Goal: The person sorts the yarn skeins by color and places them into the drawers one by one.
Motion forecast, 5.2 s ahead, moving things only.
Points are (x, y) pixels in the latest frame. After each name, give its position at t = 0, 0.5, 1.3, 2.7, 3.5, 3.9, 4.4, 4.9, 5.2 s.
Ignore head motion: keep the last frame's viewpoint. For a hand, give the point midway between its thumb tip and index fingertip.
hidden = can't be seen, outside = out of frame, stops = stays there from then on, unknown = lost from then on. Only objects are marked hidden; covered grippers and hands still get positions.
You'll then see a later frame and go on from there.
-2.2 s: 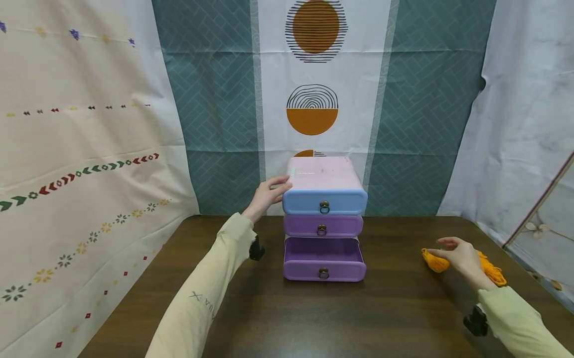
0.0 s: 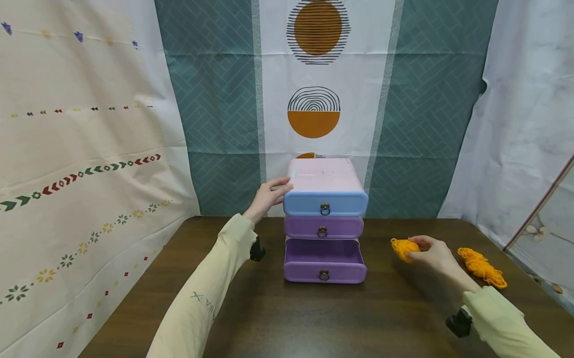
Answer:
small orange yarn skein: (405, 250) (391, 248) (370, 246) (321, 248) (305, 249) (299, 253) (301, 259) stops
right hand: (406, 248) (392, 245) (371, 244) (322, 247) (303, 247) (300, 248) (301, 249) (313, 246) (322, 245)

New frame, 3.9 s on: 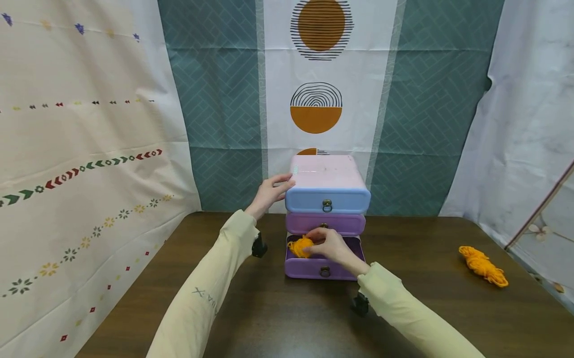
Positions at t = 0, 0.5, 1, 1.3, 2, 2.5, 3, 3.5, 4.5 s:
right hand: (303, 243) (304, 244) (316, 241) (326, 240) (355, 235) (385, 230) (411, 229) (435, 231) (473, 244)

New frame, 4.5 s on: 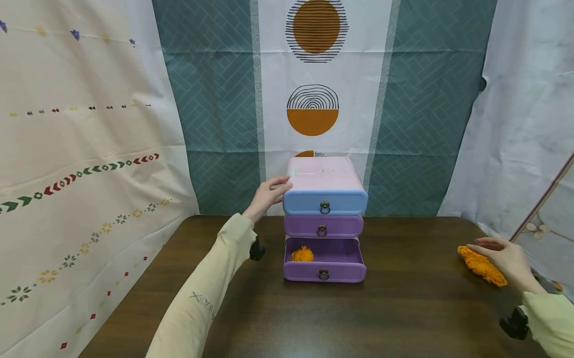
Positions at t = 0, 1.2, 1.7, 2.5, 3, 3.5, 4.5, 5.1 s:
long orange yarn skein: (482, 266) (477, 265) (473, 265) (447, 250) (423, 243) (401, 243) (360, 245) (340, 247)
right hand: (471, 245) (479, 261) (477, 261) (448, 249) (426, 241) (404, 242) (363, 245) (342, 246)

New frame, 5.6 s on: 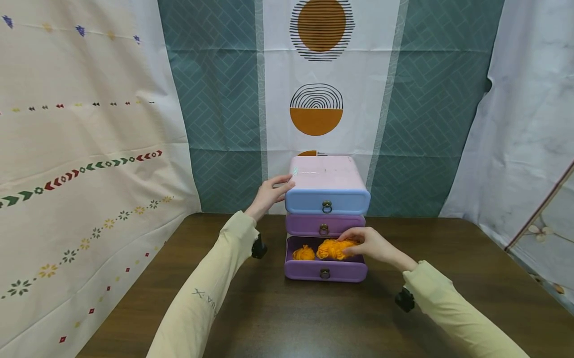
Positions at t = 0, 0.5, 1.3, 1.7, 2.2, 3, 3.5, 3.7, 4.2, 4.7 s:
purple drawer with ring pull: (326, 262) (326, 262) (326, 262) (326, 262) (326, 262) (326, 259) (326, 257) (326, 257) (326, 255) (325, 249)
right hand: (339, 246) (344, 240) (340, 243) (335, 254) (331, 270) (328, 275) (326, 273) (326, 273) (326, 269) (325, 259)

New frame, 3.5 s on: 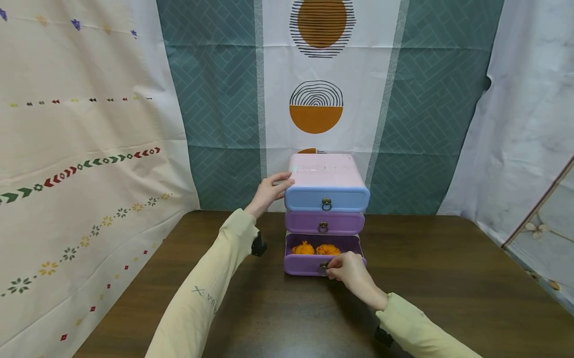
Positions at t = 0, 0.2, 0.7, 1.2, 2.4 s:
right hand: (324, 272) (324, 272) (324, 268) (323, 258) unknown

